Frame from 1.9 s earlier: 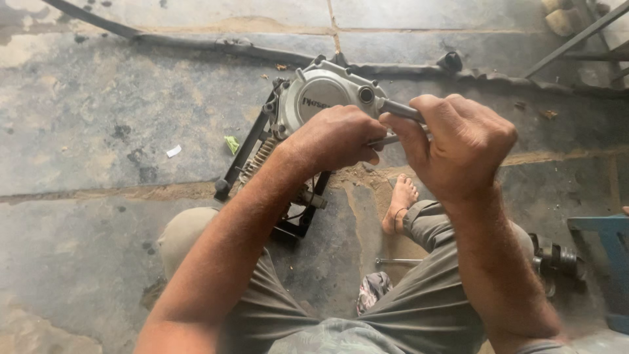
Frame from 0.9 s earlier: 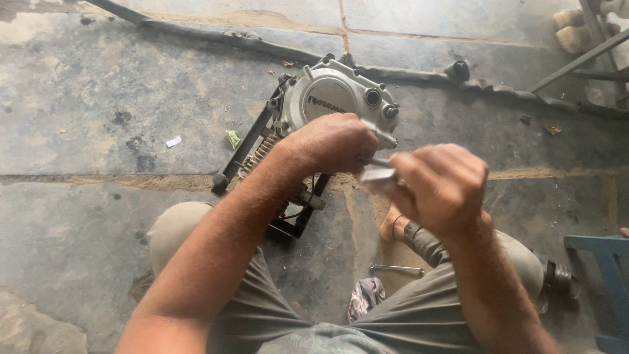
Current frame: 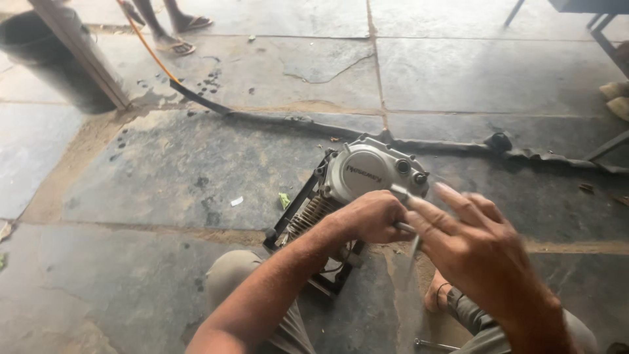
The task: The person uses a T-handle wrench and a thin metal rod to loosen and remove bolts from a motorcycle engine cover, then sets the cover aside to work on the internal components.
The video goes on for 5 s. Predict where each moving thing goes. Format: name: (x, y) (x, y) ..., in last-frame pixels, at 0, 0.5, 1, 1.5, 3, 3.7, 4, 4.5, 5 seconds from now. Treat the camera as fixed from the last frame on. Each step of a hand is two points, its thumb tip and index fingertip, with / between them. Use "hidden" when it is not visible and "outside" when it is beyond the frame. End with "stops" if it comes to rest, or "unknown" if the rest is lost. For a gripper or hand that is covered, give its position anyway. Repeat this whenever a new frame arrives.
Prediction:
steel T-handle wrench: (408, 229) (397, 232) (406, 218) (415, 222) (418, 228) (418, 239) (407, 237) (405, 233) (408, 239)
left hand: (414, 236)/(397, 234) (409, 229)/(397, 229) (414, 227)/(404, 227) (400, 225)/(395, 229) (401, 230)/(393, 231) (402, 244)/(395, 234) stops
right hand: (429, 242)/(409, 225) (436, 234)/(401, 208) (436, 266)/(437, 221) (410, 307)/(415, 237) (410, 243)/(429, 220) (405, 254)/(430, 237) (416, 236)/(395, 223) (415, 222)/(410, 187) (404, 244)/(406, 201)

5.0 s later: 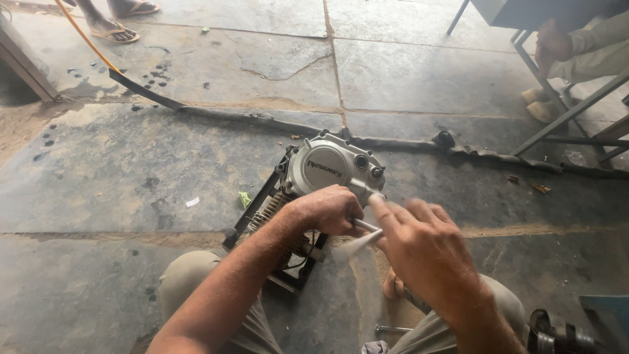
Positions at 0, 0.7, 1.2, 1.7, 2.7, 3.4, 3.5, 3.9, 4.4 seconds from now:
steel T-handle wrench: (371, 230) (376, 229) (373, 232) (367, 234) (367, 227) (361, 226) (361, 226) (350, 213) (366, 226)
left hand: (362, 235)/(353, 232) (369, 241)/(366, 225) (367, 241)/(356, 235) (361, 231)/(354, 232) (376, 231)/(379, 217) (371, 233)/(361, 234) (373, 233)/(360, 235) (370, 227)/(367, 228) (359, 230)/(361, 219)
right hand: (368, 234)/(370, 192) (380, 227)/(359, 204) (364, 260)/(368, 207) (337, 218)/(360, 217) (345, 219)/(367, 191) (369, 242)/(361, 240) (368, 244)/(359, 239) (353, 229)/(338, 218) (359, 238)/(362, 231)

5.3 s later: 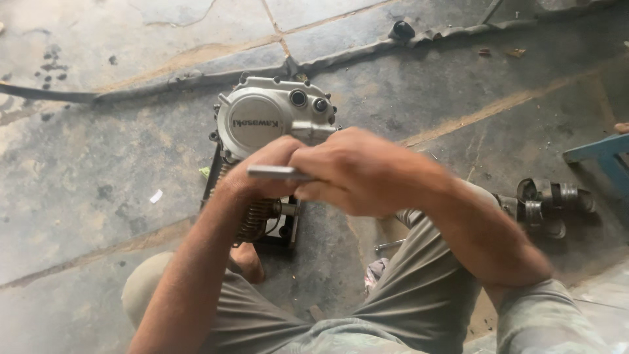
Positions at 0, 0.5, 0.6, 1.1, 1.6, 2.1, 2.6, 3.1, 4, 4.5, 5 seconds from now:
steel T-handle wrench: (303, 175) (342, 146) (341, 144) (338, 145) (337, 155) (342, 160) (337, 155) (330, 152) (330, 149) (332, 154) (348, 158)
left hand: (315, 178)/(311, 182) (320, 159)/(324, 152) (321, 156)/(322, 154) (325, 154)/(326, 153) (338, 172)/(331, 162) (337, 166)/(335, 160) (331, 155)/(324, 143) (323, 151)/(318, 148) (324, 152)/(311, 151) (324, 158)/(322, 151) (326, 162)/(325, 159)
right hand: (302, 196)/(315, 188) (343, 140)/(339, 134) (337, 140)/(335, 135) (333, 144)/(329, 132) (327, 161)/(313, 135) (343, 164)/(318, 163) (305, 165)/(311, 154) (302, 164)/(310, 147) (305, 159)/(309, 155) (311, 162)/(309, 154) (321, 177)/(315, 168)

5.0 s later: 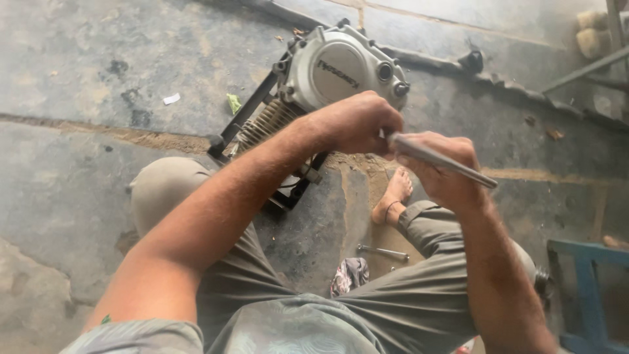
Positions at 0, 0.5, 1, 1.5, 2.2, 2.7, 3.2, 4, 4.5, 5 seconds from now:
steel T-handle wrench: (425, 154) (424, 152) (423, 152) (418, 140) (413, 135) (406, 137) (401, 144) (402, 144) (403, 147) (415, 139)
left hand: (395, 149)/(394, 146) (391, 147)/(390, 139) (395, 145)/(395, 141) (391, 141)/(386, 135) (392, 145)/(392, 137) (389, 145)/(385, 136) (377, 142)/(374, 138) (385, 146)/(375, 136) (387, 146)/(378, 141) (393, 144)/(382, 139)
right hand: (392, 162)/(392, 150) (389, 154)/(394, 135) (377, 146)/(396, 129) (381, 134)/(399, 125) (386, 136)/(391, 125) (385, 145)/(388, 126) (379, 153)/(384, 128) (380, 143)/(379, 133) (386, 153)/(379, 137) (443, 153)/(468, 115)

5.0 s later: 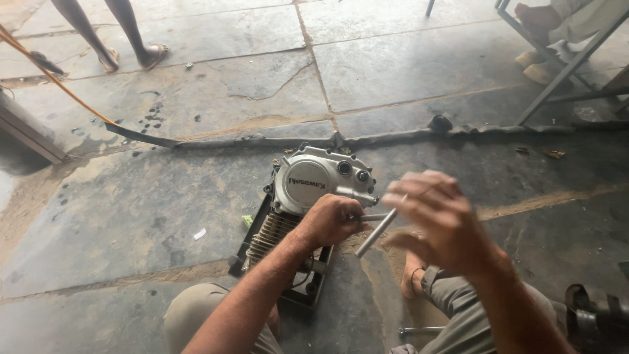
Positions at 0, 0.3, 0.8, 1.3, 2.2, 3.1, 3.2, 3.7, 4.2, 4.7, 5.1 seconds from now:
steel T-handle wrench: (377, 217) (377, 226) (375, 219) (376, 217) (362, 222) (328, 218) (324, 218) (380, 211) (394, 221) (395, 228) (404, 243)
left hand: (370, 223)/(361, 221) (364, 224)/(363, 225) (378, 220)/(367, 220) (380, 222)/(373, 217) (366, 238)/(372, 217) (337, 221)/(338, 221) (333, 219)/(333, 219) (379, 229)/(375, 223) (387, 217)/(388, 215) (398, 231)/(400, 221) (388, 245)/(396, 228)
right hand: (390, 226)/(395, 194) (365, 232)/(380, 211) (365, 226)/(372, 201) (364, 222)/(377, 208) (367, 222)/(383, 228) (350, 225)/(343, 204) (349, 221)/(345, 204) (403, 214)/(408, 216) (405, 219)/(412, 223) (385, 236)/(405, 224) (386, 272)/(406, 242)

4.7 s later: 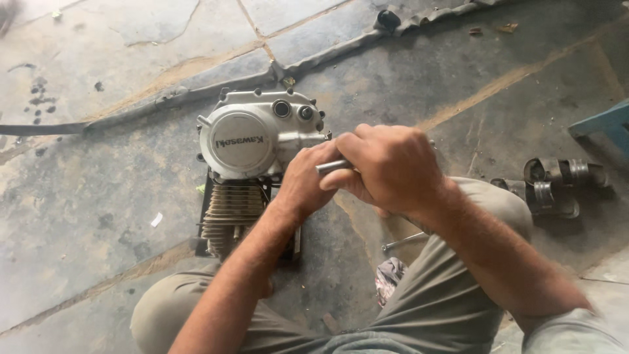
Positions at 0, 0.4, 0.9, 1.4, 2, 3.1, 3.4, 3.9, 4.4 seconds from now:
steel T-handle wrench: (342, 164) (352, 181) (338, 163) (332, 138) (356, 123) (196, 158) (179, 170) (206, 195) (180, 180)
left hand: (348, 165)/(348, 153) (340, 182)/(344, 163) (335, 158)/(335, 152) (337, 147)/(331, 145) (335, 123)/(332, 125) (203, 167)/(210, 167) (198, 163)/(204, 174) (213, 181)/(209, 176) (221, 169)/(219, 160)
right hand: (329, 180)/(350, 158) (332, 227)/(352, 182) (317, 176)/(351, 171) (308, 132)/(352, 142) (358, 134)/(385, 118) (131, 155)/(181, 141) (134, 205)/(162, 174) (158, 248)/(192, 199) (142, 238)/(149, 178)

